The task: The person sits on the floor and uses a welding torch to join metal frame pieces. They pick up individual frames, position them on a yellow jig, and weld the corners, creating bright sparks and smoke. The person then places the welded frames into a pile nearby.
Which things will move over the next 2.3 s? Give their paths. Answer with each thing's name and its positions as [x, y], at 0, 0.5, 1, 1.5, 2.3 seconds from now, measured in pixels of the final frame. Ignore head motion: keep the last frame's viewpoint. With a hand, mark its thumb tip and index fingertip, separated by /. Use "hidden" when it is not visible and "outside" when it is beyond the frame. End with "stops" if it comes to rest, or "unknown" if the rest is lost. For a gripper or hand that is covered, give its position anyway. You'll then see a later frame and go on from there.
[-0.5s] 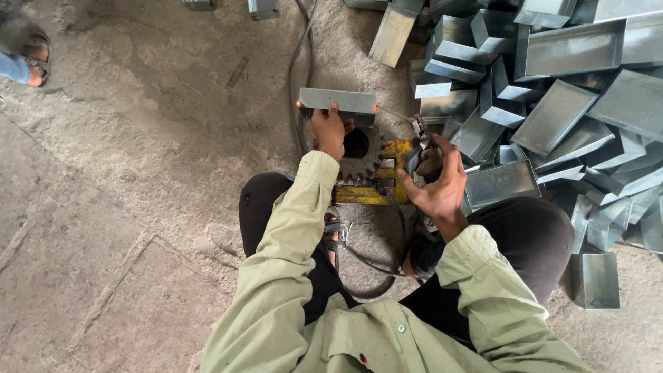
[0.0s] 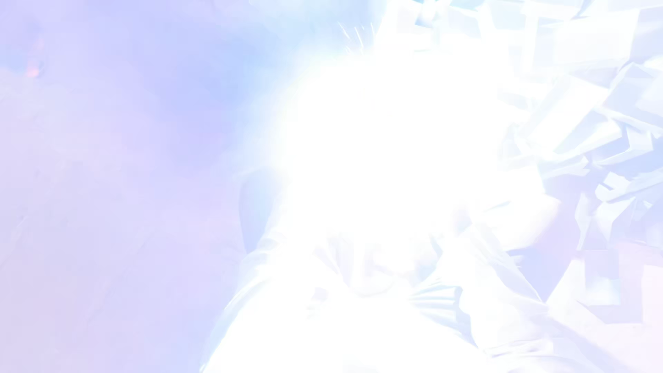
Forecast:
rectangular sheet metal box frame: [337, 106] [335, 106] [338, 108] [337, 104] [335, 140]
welding electrode holder with rod: [419, 149] [414, 150] [416, 152] [418, 150] [452, 151]
left hand: [334, 105]/[337, 108] [332, 104]/[335, 108] [334, 105]/[337, 111] [335, 108]/[336, 113] [334, 120]/[331, 120]
right hand: [404, 169]/[437, 134] [399, 174]/[428, 138] [400, 174]/[431, 140] [404, 174]/[429, 147] [426, 174]/[469, 148]

